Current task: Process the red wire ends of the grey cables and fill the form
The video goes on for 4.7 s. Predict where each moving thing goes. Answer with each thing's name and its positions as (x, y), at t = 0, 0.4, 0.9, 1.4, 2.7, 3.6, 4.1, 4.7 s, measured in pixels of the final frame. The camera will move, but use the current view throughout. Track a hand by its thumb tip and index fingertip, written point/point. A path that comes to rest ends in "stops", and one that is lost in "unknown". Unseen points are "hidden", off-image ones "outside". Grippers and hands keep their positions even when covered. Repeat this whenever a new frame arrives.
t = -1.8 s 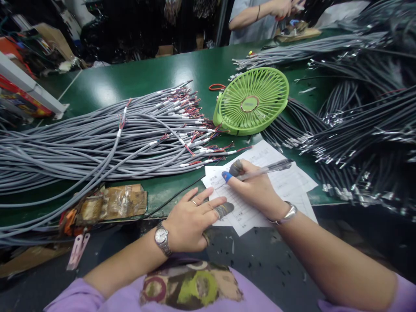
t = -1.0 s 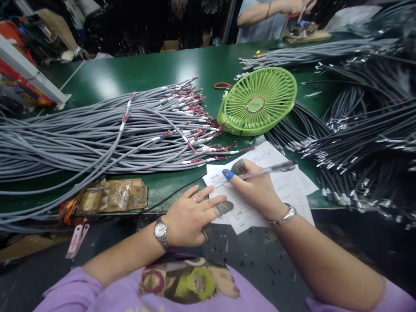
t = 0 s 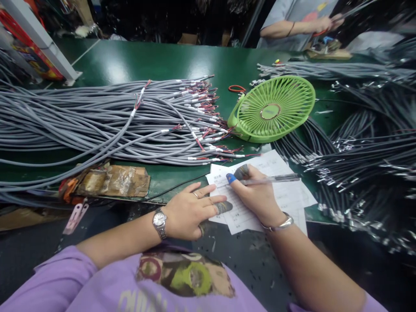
left hand: (200, 223)/(217, 215) (203, 224)/(218, 215) (203, 223)/(220, 213) (203, 224)/(220, 214) (204, 223)/(221, 212) (203, 222)/(224, 210) (201, 221)/(226, 208) (200, 222)/(226, 207)

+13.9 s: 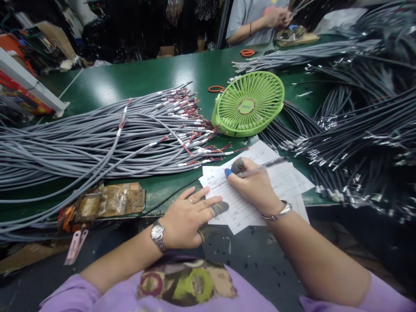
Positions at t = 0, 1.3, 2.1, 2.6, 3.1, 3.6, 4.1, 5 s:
clear ballpoint pen: (257, 169) (258, 168) (257, 168) (260, 164) (278, 227) (251, 232) (270, 169) (262, 170)
white printed paper sheet: (273, 176) (273, 176) (273, 176) (273, 176) (263, 175) (275, 191) (280, 185) (280, 185)
left hand: (201, 227)/(225, 206) (200, 227)/(224, 207) (201, 228)/(225, 206) (200, 235)/(224, 213) (203, 234)/(223, 208) (200, 235)/(221, 213) (199, 235)/(222, 212) (202, 234)/(224, 208)
right hand: (229, 170)/(236, 174) (230, 171)/(236, 175) (230, 170)/(237, 174) (225, 162)/(232, 165) (257, 200)/(244, 185) (241, 206)/(233, 187) (243, 155)/(232, 168) (223, 168)/(225, 167)

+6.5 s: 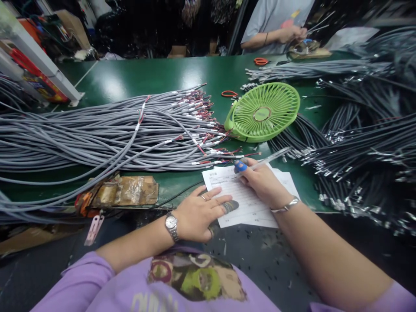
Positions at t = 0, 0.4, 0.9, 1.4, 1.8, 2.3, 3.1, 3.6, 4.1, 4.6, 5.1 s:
clear ballpoint pen: (263, 162) (263, 168) (265, 169) (265, 170) (263, 172) stops
right hand: (232, 161)/(241, 172) (227, 164)/(239, 174) (228, 164)/(240, 174) (230, 166)/(242, 176) (233, 168)/(241, 175) stops

